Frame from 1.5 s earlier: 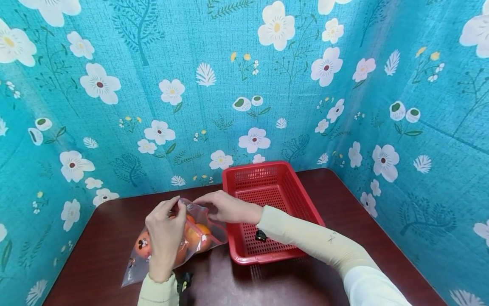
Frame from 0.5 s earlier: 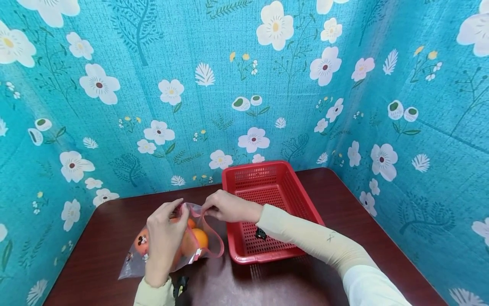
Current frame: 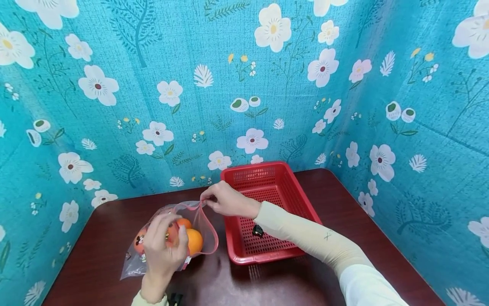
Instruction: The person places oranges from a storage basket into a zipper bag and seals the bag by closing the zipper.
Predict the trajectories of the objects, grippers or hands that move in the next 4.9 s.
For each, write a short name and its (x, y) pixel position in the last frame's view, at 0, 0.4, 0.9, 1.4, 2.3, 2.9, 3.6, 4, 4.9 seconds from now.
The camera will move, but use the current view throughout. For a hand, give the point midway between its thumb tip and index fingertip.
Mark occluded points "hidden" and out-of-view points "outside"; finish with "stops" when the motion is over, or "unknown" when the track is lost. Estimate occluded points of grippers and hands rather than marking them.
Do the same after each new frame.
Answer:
clear zipper bag of oranges: (174, 235) (175, 231) (178, 228) (181, 220) (174, 220) (177, 218) (179, 216) stops
left hand: (187, 222) (208, 253) (194, 253) (161, 231) (117, 199) (126, 192) stops
right hand: (205, 203) (206, 199) (210, 194) (211, 183) (215, 179) stops

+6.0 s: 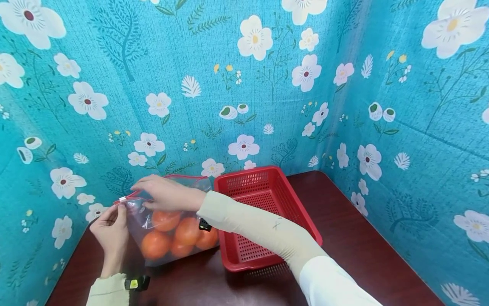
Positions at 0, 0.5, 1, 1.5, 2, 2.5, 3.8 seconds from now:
right hand: (140, 198) (124, 205) (125, 203) (129, 204) (143, 203) (152, 205) (176, 198)

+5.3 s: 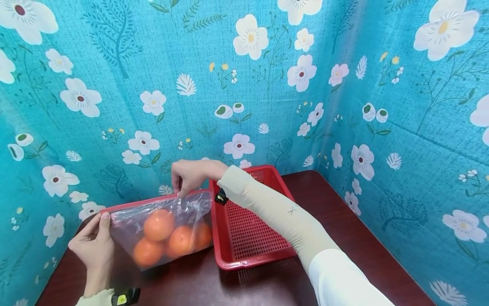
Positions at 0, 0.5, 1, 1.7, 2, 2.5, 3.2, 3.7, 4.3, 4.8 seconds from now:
clear zipper bag of oranges: (164, 229) (164, 230) (164, 229) (161, 230) (162, 229) (160, 233) (157, 241) (146, 257) (156, 250) (162, 244)
left hand: (106, 210) (106, 212) (105, 212) (103, 215) (104, 215) (105, 221) (100, 224) (81, 229) (100, 222) (113, 219)
right hand: (184, 197) (191, 196) (199, 193) (205, 191) (205, 190) (197, 194) (200, 221) (198, 223) (201, 208) (200, 196)

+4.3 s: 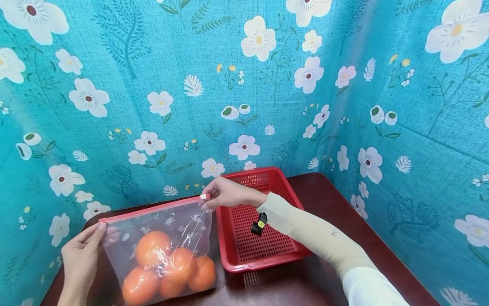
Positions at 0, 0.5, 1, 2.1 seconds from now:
clear zipper bag of oranges: (162, 251) (168, 245) (173, 243) hidden
left hand: (107, 222) (119, 219) (133, 216) unknown
right hand: (208, 209) (206, 197) (209, 194) unknown

